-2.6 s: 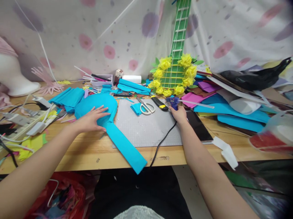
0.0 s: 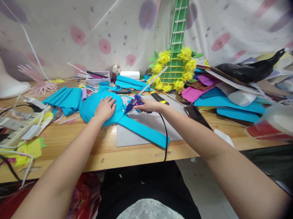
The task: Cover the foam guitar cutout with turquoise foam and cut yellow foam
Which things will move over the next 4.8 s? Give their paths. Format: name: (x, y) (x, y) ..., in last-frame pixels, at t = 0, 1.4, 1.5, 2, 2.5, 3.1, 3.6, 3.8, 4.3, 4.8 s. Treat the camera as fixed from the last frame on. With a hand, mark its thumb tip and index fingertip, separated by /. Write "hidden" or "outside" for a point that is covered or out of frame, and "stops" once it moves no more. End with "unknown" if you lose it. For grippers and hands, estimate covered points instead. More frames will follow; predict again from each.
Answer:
blue hot glue gun: (135, 103) (134, 100) (134, 100) (134, 99) (134, 99) (135, 100) (135, 102) (136, 101) (139, 99) (162, 89)
right hand: (133, 108)/(139, 109) (132, 104)/(137, 105) (132, 103)/(136, 104) (132, 103)/(135, 100) (131, 104)/(134, 102) (132, 105)/(139, 107) (133, 107)/(140, 108) (134, 106)/(138, 107) (137, 104)/(140, 106) (157, 91)/(158, 95)

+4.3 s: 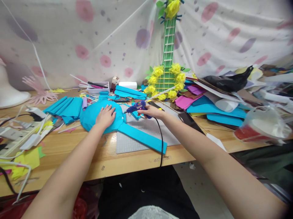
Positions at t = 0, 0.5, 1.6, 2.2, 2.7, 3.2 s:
blue hot glue gun: (138, 108) (158, 98) (171, 102) (171, 106) stops
right hand: (137, 112)/(138, 114) (154, 100)/(154, 103) (167, 104)/(169, 106) (150, 114)/(153, 118) (125, 115)/(127, 120) (123, 115)/(123, 118)

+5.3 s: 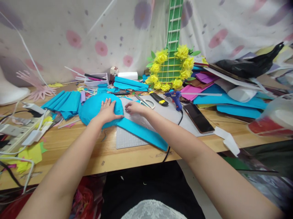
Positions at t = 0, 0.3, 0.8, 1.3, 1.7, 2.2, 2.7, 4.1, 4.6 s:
right hand: (126, 112)/(122, 110) (125, 114)/(120, 105) (124, 111)/(120, 102) (125, 114)/(120, 102) (125, 112)/(120, 101) (123, 117)/(118, 104) (126, 115)/(119, 106) (127, 114)/(124, 113) (138, 109)/(139, 110)

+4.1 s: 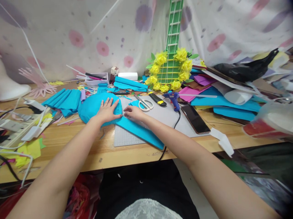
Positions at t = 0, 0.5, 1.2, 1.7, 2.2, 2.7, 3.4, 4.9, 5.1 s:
turquoise-covered guitar cutout: (114, 120) (113, 117) (109, 113) (110, 112) (114, 110) (115, 112) (118, 118) stops
blue hot glue gun: (174, 99) (174, 99) (174, 99) (173, 96) (176, 81) (162, 85) (153, 99) (144, 105) (144, 105)
left hand: (121, 115)/(118, 100) (117, 108)/(117, 102) (123, 114)/(124, 111) (122, 127)/(125, 117) (139, 121)/(137, 112) (144, 94)/(145, 93) (127, 110)/(131, 106) (130, 107)/(129, 107) (129, 107)/(129, 107)
right hand: (126, 114)/(123, 112) (137, 109)/(138, 110) (174, 104)/(181, 108) (170, 100)/(172, 100) (171, 82)/(172, 86) (159, 84)/(159, 91) (149, 102)/(151, 106) (140, 112)/(142, 110) (141, 112)/(143, 111)

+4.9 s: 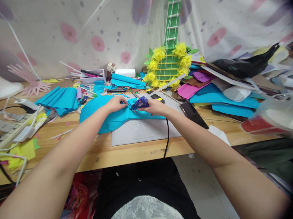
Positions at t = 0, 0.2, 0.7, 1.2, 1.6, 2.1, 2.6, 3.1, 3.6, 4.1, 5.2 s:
blue hot glue gun: (141, 103) (141, 103) (139, 102) (137, 100) (136, 99) (133, 97) (131, 95) (130, 94) (128, 94) (129, 94) (134, 96)
left hand: (127, 105)/(127, 105) (126, 105)/(126, 105) (112, 98)/(114, 95) (107, 101)/(108, 98) stops
right hand: (138, 111)/(139, 108) (138, 111)/(140, 109) (136, 109)/(137, 107) (134, 107)/(138, 108) (132, 105)/(136, 106) (130, 104)/(134, 102) (129, 101)/(132, 100) (128, 100)/(131, 98) (127, 100)/(131, 97) (128, 101)/(130, 96) (132, 103)/(134, 100)

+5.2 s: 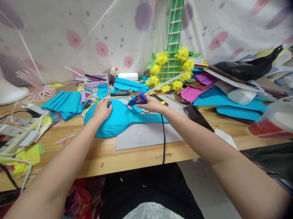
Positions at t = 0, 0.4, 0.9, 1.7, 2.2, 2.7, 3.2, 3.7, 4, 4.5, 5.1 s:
blue hot glue gun: (138, 100) (135, 102) (163, 88) (173, 97) stops
right hand: (136, 106)/(137, 103) (133, 108)/(135, 105) (157, 93)/(159, 97) (167, 106)/(172, 104) (133, 113)/(125, 105) (133, 122)/(124, 112) (137, 123)/(125, 110) (136, 121)/(125, 106) (134, 116)/(124, 100) (130, 112)/(124, 100) (127, 110)/(119, 100)

